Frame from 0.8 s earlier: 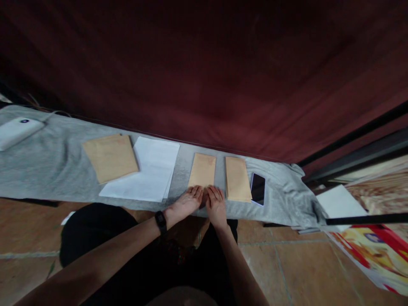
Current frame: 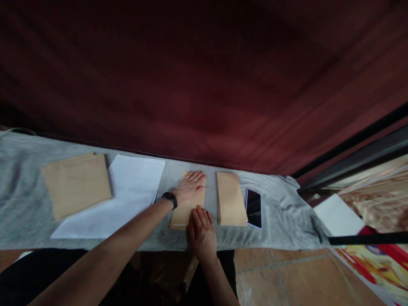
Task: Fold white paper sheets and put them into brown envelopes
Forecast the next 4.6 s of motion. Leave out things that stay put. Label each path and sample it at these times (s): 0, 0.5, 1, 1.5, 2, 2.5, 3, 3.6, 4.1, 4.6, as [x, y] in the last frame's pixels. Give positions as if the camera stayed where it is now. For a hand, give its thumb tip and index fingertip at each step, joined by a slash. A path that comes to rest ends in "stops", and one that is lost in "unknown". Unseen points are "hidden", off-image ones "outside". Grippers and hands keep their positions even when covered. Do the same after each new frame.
left hand: [203, 187]/[206, 177] [200, 198]/[205, 187] [194, 218]/[202, 205] [182, 228]/[189, 212] [171, 222]/[186, 218] [172, 225]/[187, 219] [179, 227]/[185, 223] [203, 199]/[207, 189] [201, 195]/[205, 185] [189, 223]/[194, 208]
right hand: [193, 225]/[193, 210] [194, 225]/[193, 212] [198, 225]/[194, 216] [195, 226]/[192, 217] [195, 226]/[192, 218] [195, 226]/[191, 218] [195, 225]/[192, 216] [187, 233]/[190, 216] [187, 237]/[186, 220] [192, 232]/[187, 227]

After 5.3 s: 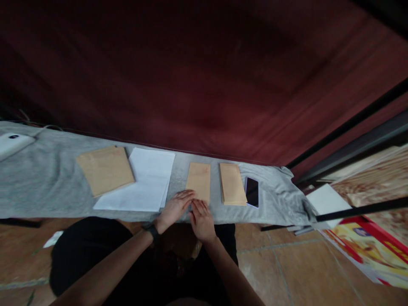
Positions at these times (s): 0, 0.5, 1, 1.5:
left hand: [191, 202]/[196, 196] [186, 213]/[197, 204] [190, 221]/[194, 204] [189, 221]/[193, 203]
right hand: [193, 212]/[191, 202] [199, 215]/[198, 203] [205, 215]/[204, 203] [193, 217]/[194, 203]

